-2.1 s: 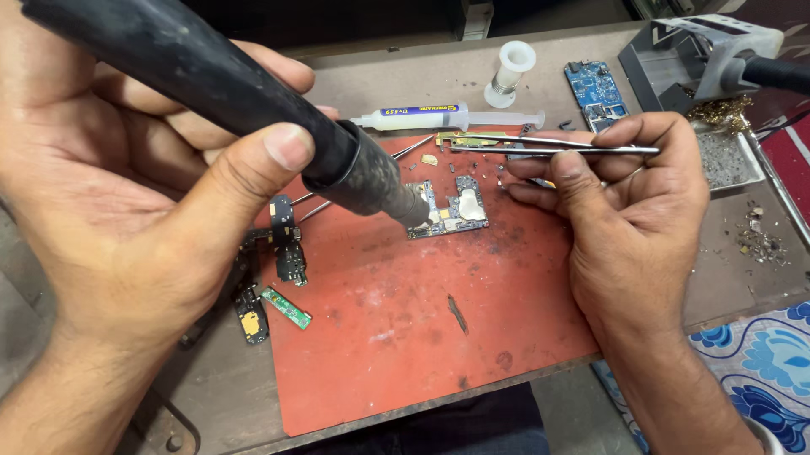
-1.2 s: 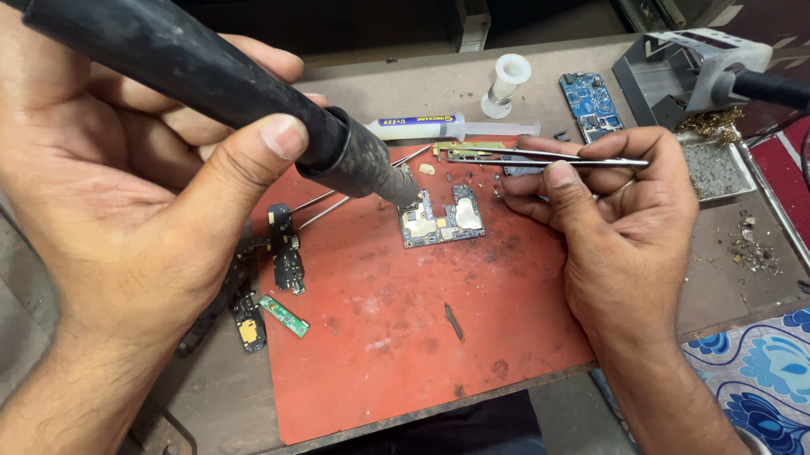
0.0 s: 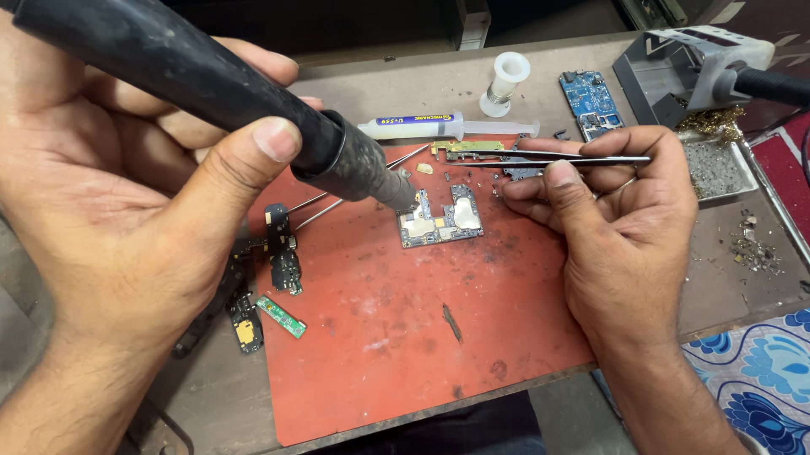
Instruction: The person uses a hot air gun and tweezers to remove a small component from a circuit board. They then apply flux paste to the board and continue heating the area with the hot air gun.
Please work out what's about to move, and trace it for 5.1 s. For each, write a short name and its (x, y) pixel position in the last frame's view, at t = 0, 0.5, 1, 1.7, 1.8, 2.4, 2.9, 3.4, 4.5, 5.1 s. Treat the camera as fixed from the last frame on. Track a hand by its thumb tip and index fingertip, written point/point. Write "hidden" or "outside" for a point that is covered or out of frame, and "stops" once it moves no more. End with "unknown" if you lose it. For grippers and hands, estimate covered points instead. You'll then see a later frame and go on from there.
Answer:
left hand: (274, 111)/(156, 16) (278, 99)/(161, 14) (272, 110)/(162, 19) (268, 113)/(163, 28) (270, 108)/(161, 26) (269, 114)/(161, 25) (267, 109)/(160, 28) (276, 119)/(172, 26) (264, 121)/(157, 23) (258, 125)/(161, 32)

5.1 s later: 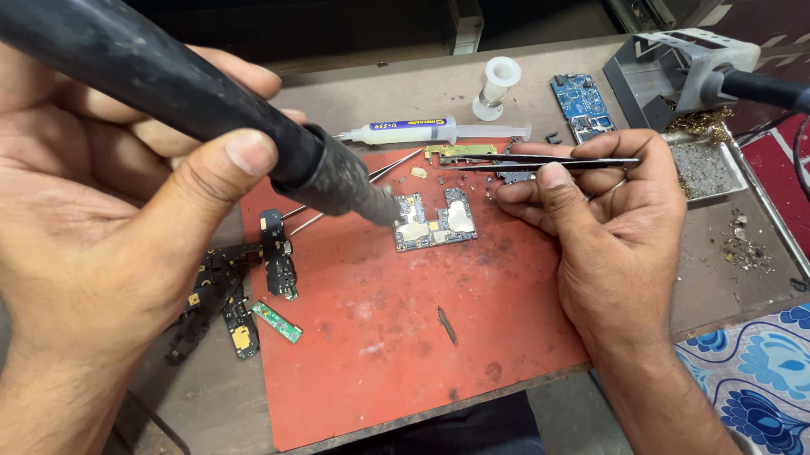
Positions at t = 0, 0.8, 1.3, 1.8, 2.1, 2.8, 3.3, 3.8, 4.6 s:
black hot air gun: (209, 101) (206, 111) (199, 103) (192, 96) (195, 100) (191, 93) (195, 97) (199, 101) (192, 96)
metal tweezers: (543, 162) (543, 163) (544, 164) (543, 167) (540, 171) (529, 177) (509, 195) (501, 207) (498, 211)
left hand: (250, 131)/(153, 39) (251, 136)/(171, 55) (243, 129)/(164, 50) (241, 124)/(160, 48) stops
right hand: (554, 165)/(585, 147) (554, 167)/(585, 149) (555, 166)/(585, 152) (556, 166)/(583, 153) (550, 171)/(578, 154) (539, 181)/(571, 155) (519, 199)/(553, 165) (503, 211)/(528, 183) (500, 217)/(524, 193)

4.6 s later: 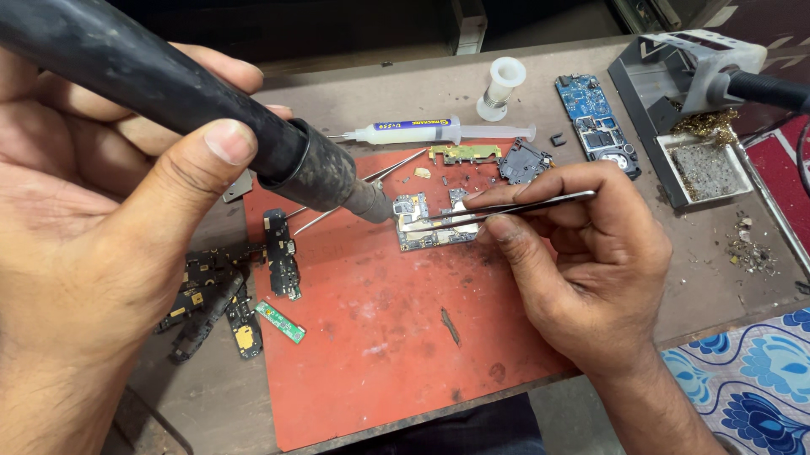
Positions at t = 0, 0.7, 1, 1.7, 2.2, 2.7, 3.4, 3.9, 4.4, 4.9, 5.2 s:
black hot air gun: (192, 94) (197, 106) (188, 96) (183, 92) (194, 107) (200, 107) (194, 105) (205, 112) (207, 113) (191, 102) (177, 91)
left hand: (239, 122)/(156, 43) (235, 129)/(186, 63) (229, 129)/(199, 77) (233, 133)/(193, 77) (238, 138)/(182, 59) (243, 140)/(167, 54) (242, 142)/(170, 61) (246, 146)/(168, 63) (246, 141)/(170, 56) (240, 136)/(179, 69) (227, 132)/(197, 80)

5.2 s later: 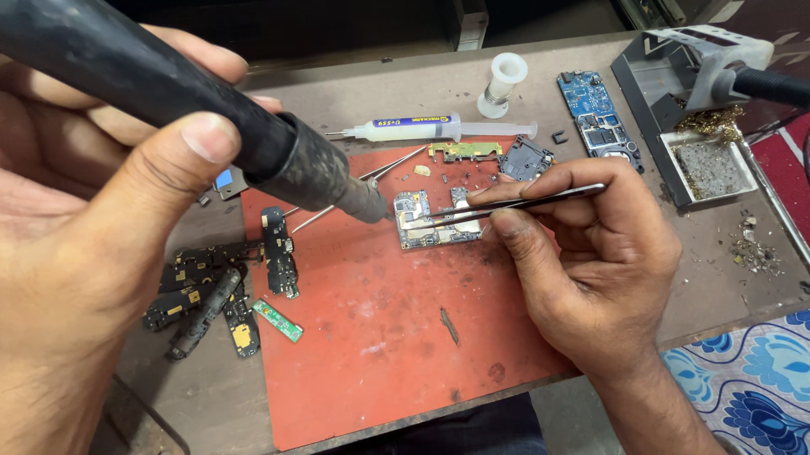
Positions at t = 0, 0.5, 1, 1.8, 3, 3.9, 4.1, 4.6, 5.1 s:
black hot air gun: (178, 86) (193, 92) (196, 84) (192, 78) (194, 88) (190, 92) (186, 87) (181, 89) (188, 94)
left hand: (229, 128)/(198, 74) (237, 123)/(187, 60) (241, 121)/(204, 68) (239, 112)/(159, 40) (235, 120)/(186, 62) (234, 126)/(172, 63) (238, 121)/(173, 56) (218, 119)/(181, 81) (236, 122)/(154, 21)

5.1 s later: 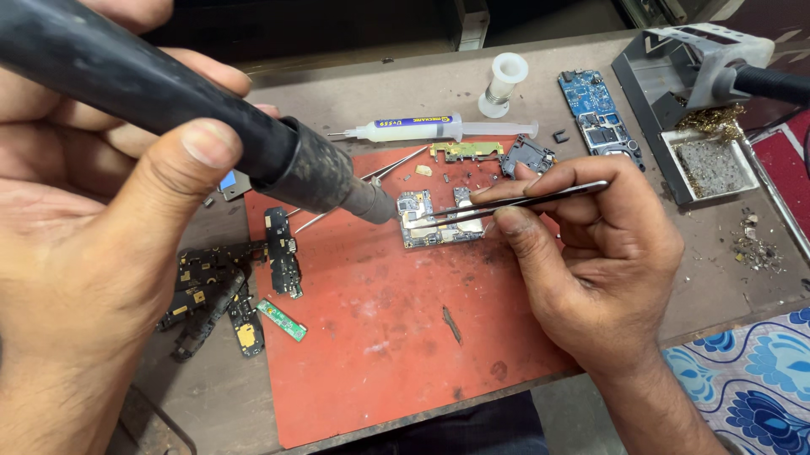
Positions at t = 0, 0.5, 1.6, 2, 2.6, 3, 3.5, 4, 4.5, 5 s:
black hot air gun: (184, 96) (189, 98) (196, 96) (199, 100) (198, 98) (206, 104) (212, 109) (225, 115) (225, 110) (233, 114)
left hand: (231, 123)/(150, 24) (238, 122)/(161, 25) (243, 129)/(168, 29) (245, 125)/(167, 20) (248, 125)/(168, 21) (255, 140)/(178, 30) (256, 143)/(184, 39) (274, 148)/(208, 44) (272, 144)/(210, 39) (287, 150)/(225, 40)

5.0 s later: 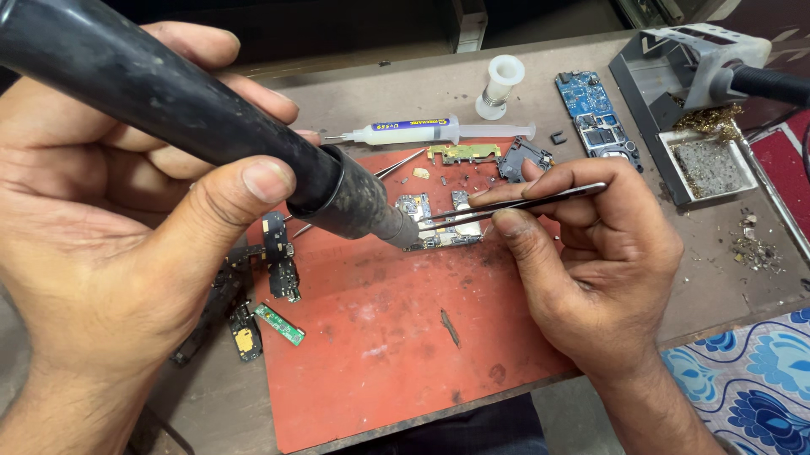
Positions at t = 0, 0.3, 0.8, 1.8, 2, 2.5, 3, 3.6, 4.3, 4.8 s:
black hot air gun: (224, 123) (224, 122) (216, 120) (207, 123) (215, 121) (187, 113) (193, 114) (187, 106) (186, 103) (190, 99)
left hand: (279, 157)/(215, 50) (278, 159)/(214, 52) (265, 157)/(197, 53) (263, 161)/(195, 53) (264, 158)/(197, 55) (245, 154)/(170, 42) (245, 150)/(174, 45) (233, 140)/(160, 38) (232, 135)/(161, 35) (236, 130)/(162, 36)

